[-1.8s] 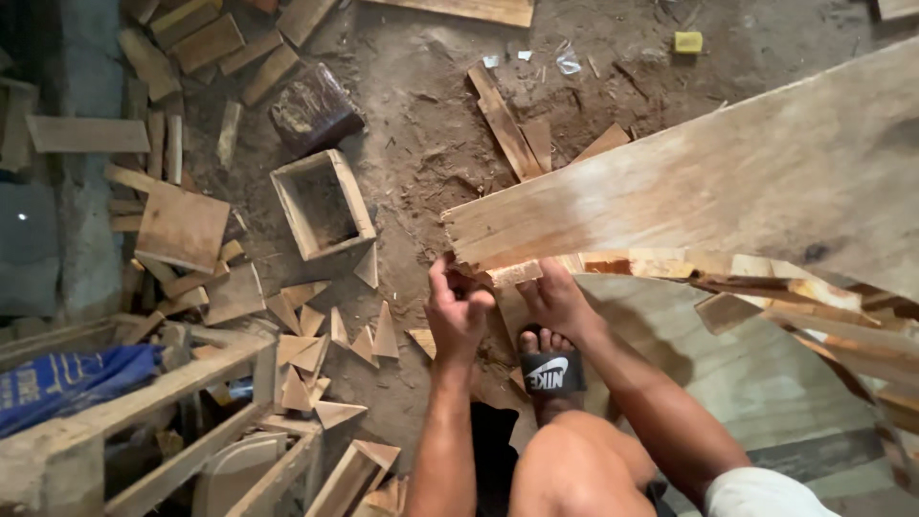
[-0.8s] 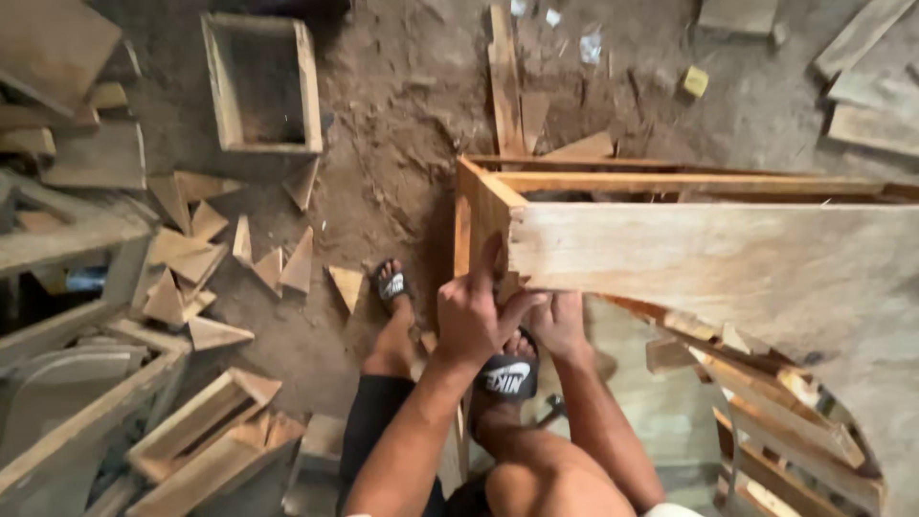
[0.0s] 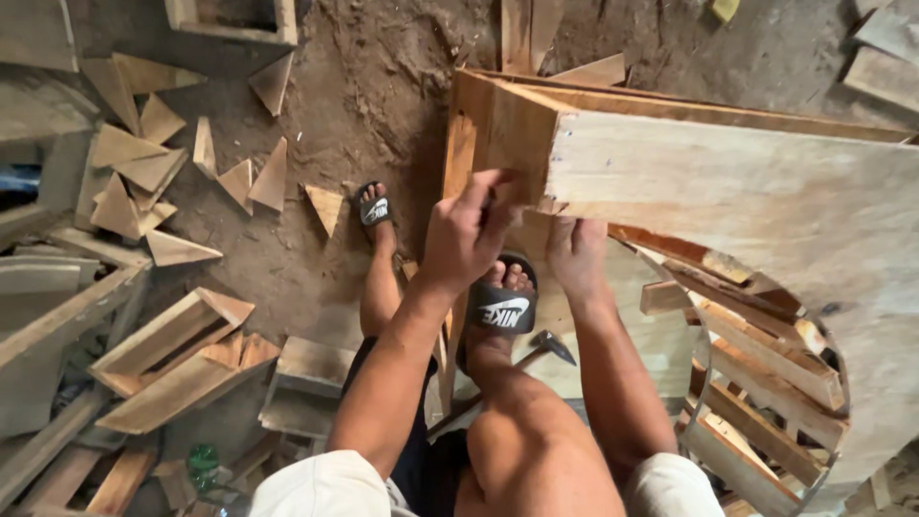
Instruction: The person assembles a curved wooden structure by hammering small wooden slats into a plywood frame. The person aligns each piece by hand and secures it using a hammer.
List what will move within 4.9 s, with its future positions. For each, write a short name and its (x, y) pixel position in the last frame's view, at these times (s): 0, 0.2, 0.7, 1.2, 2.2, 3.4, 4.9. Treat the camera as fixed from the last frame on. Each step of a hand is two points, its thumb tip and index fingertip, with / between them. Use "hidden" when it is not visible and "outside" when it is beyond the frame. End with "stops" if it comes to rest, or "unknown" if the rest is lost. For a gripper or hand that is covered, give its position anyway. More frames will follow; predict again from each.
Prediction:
hammer with wooden handle: (520, 365) (520, 365) (520, 365) (520, 365) (572, 362) (581, 427) outside
left hand: (521, 199)/(511, 169) (566, 218)/(511, 152) (575, 202)/(541, 176) (589, 210)/(549, 175) (370, 284)/(374, 282) (719, 230)/(700, 222) (692, 219)/(680, 205)
right hand: (566, 204)/(564, 181) (568, 206)/(562, 181) (567, 201)/(553, 186) (567, 204)/(552, 190) (556, 348)/(586, 337) (615, 377)/(614, 370) outside

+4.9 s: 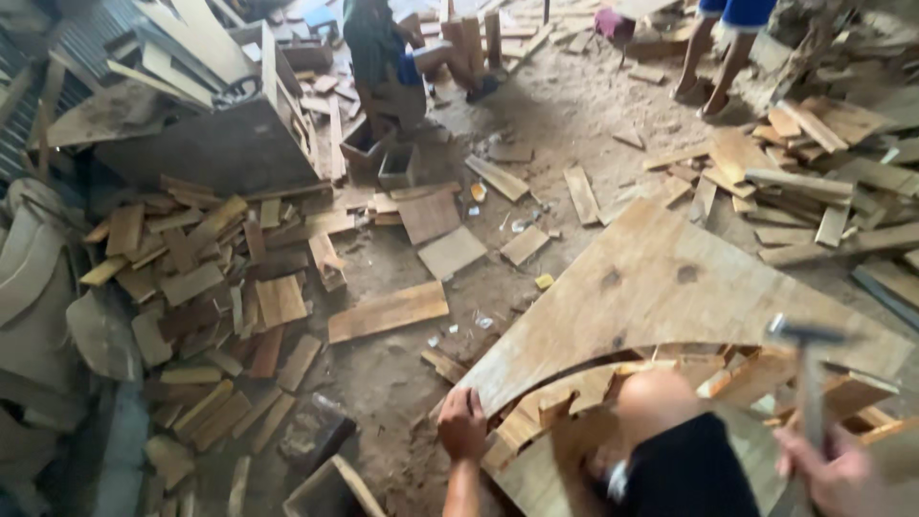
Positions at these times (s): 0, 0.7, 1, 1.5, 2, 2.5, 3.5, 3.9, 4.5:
hammer with wooden handle: (810, 388) (556, 415) (529, 442) (503, 453) (473, 453) (467, 443) (458, 447) (513, 438) (472, 414)
left hand: (474, 391)/(470, 391) (468, 403)/(468, 401) (469, 405)/(469, 401) (466, 419)/(466, 413) (466, 419)/(465, 413) (464, 418)/(466, 412) (460, 420)/(462, 414) (471, 453)/(468, 455) (494, 455)/(492, 465)
right hand: (811, 364)/(816, 323) (551, 431)/(550, 418) (542, 469)/(539, 455) (540, 490)/(535, 464) (526, 482)/(520, 458) (522, 476)/(518, 458) (513, 475)/(510, 458) (543, 468)/(549, 473) (492, 436)/(490, 421)

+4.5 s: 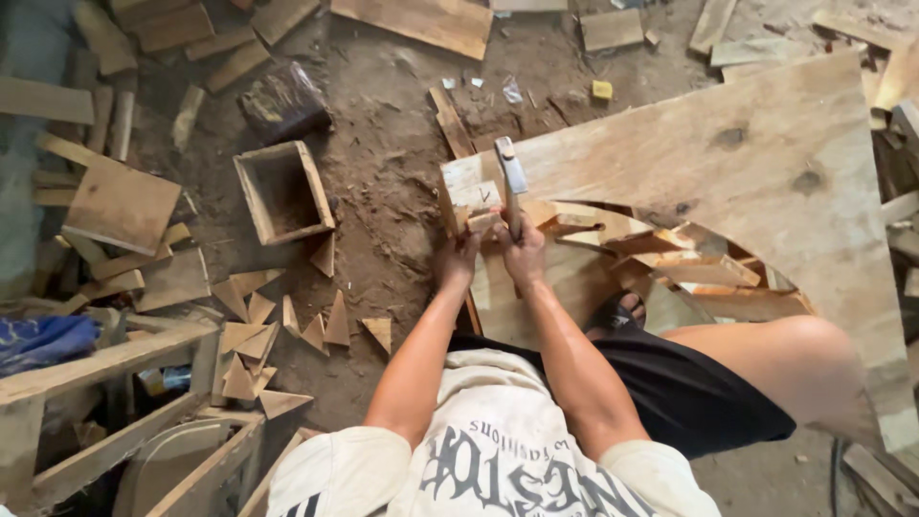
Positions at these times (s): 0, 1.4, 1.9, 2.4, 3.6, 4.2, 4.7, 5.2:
hammer with wooden handle: (513, 201) (517, 192) (527, 198) (522, 208) (526, 189) (530, 185) (536, 181) (544, 204)
small wooden slat: (482, 221) (483, 224) (479, 226) (482, 223) (502, 229) (502, 231) (496, 218) (488, 223)
left hand: (477, 236)/(467, 241) (470, 240)/(482, 237) (486, 209)/(463, 223) (475, 202)/(464, 212) (468, 239)/(483, 237) (476, 240)/(491, 240) (493, 211)/(465, 204) (479, 207)/(432, 183)

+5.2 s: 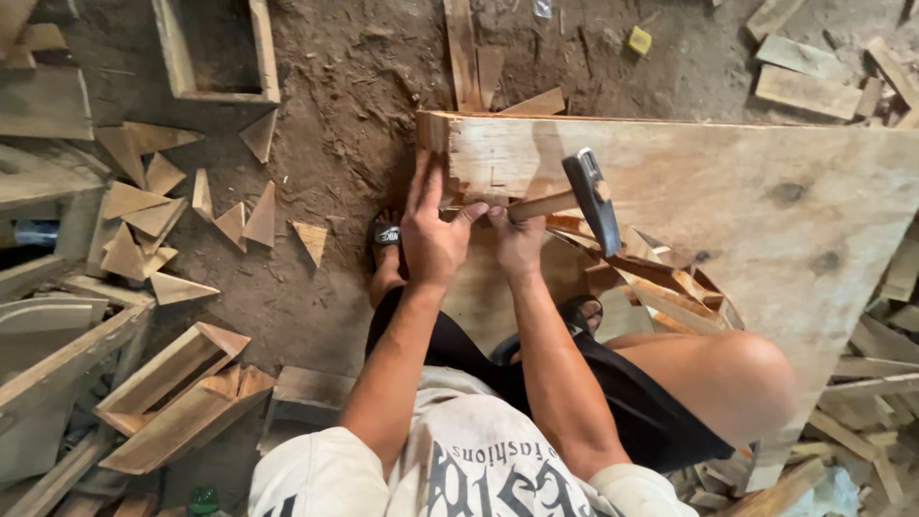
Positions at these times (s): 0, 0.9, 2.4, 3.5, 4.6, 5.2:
hammer with wooden handle: (557, 204) (554, 199) (521, 177) (614, 233) (559, 269) (552, 263)
small wooden slat: (481, 203) (476, 198) (462, 202) (467, 184) (462, 196) (458, 195)
left hand: (484, 200)/(431, 148) (479, 188)/(443, 159) (469, 199)/(492, 199) (461, 188)/(486, 197) (465, 194)/(484, 205) (462, 193)/(481, 209)
right hand: (492, 202)/(495, 199) (497, 194)/(498, 189) (490, 200)/(492, 206) (584, 302)/(575, 267) (559, 310)/(555, 320) (548, 307)/(552, 320)

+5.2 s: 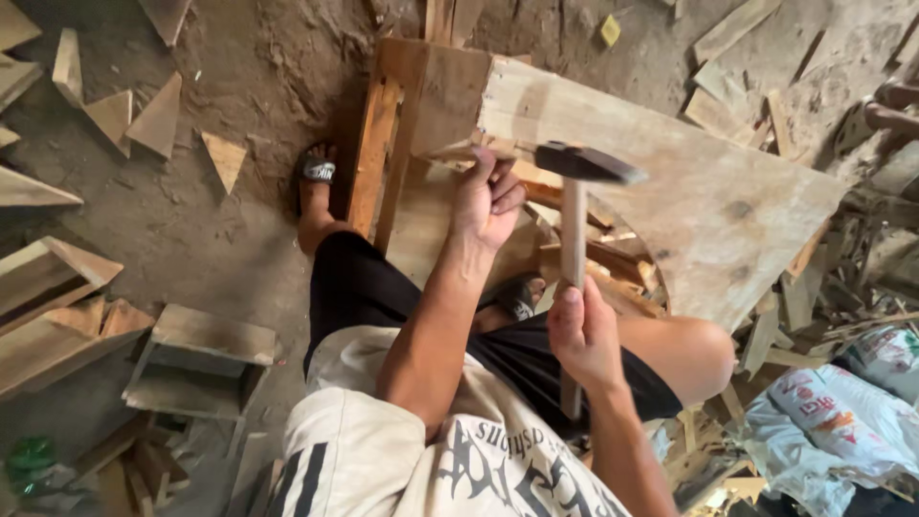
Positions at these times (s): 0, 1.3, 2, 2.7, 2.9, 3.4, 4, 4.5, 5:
hammer with wooden handle: (574, 244) (605, 250) (560, 233) (564, 238) (620, 261) (603, 248) (636, 285) (611, 276) (564, 239)
left hand: (475, 150)/(489, 171) (473, 150)/(505, 157) (474, 146)/(499, 160) (472, 151)/(503, 164) (475, 149)/(500, 159) (425, 147)/(448, 163) (436, 135)/(466, 143) (425, 121)/(456, 133) (417, 115)/(450, 119)
right hand: (568, 289)/(560, 302) (579, 302)/(554, 309) (552, 289)/(541, 292) (548, 289)/(536, 293) (576, 315)/(552, 315) (580, 296)/(555, 290) (604, 343)/(570, 344) (598, 305)/(583, 305) (566, 288)/(563, 284)

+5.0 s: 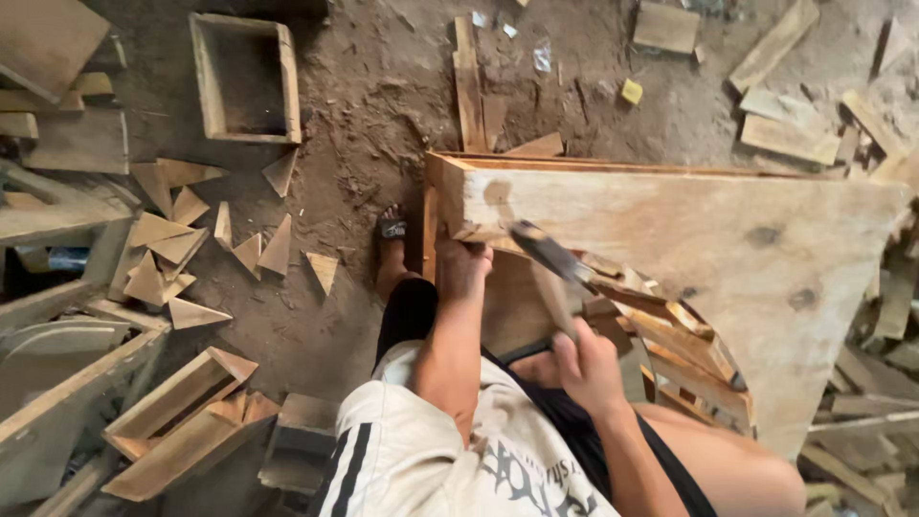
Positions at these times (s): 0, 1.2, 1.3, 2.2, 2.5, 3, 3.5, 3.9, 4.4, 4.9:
hammer with wooden handle: (553, 294) (583, 312) (548, 286) (553, 287) (576, 283) (546, 270) (565, 294) (539, 281) (554, 271) (536, 232)
left hand: (438, 215)/(463, 213) (439, 217)/(457, 207) (438, 218)/(456, 209) (440, 215)/(456, 203) (441, 222)/(456, 208) (444, 225)/(454, 209) (446, 222)/(458, 212) (443, 229)/(453, 217) (443, 224)/(455, 232) (463, 235)/(473, 243)
right hand: (562, 337)/(560, 334) (562, 332)/(561, 331) (554, 324)/(559, 326) (558, 328)/(560, 325) (566, 324)/(567, 329) (553, 315)/(556, 316) (557, 317)/(555, 313) (545, 322)/(551, 325) (547, 308)/(546, 318) (499, 237)/(503, 237)

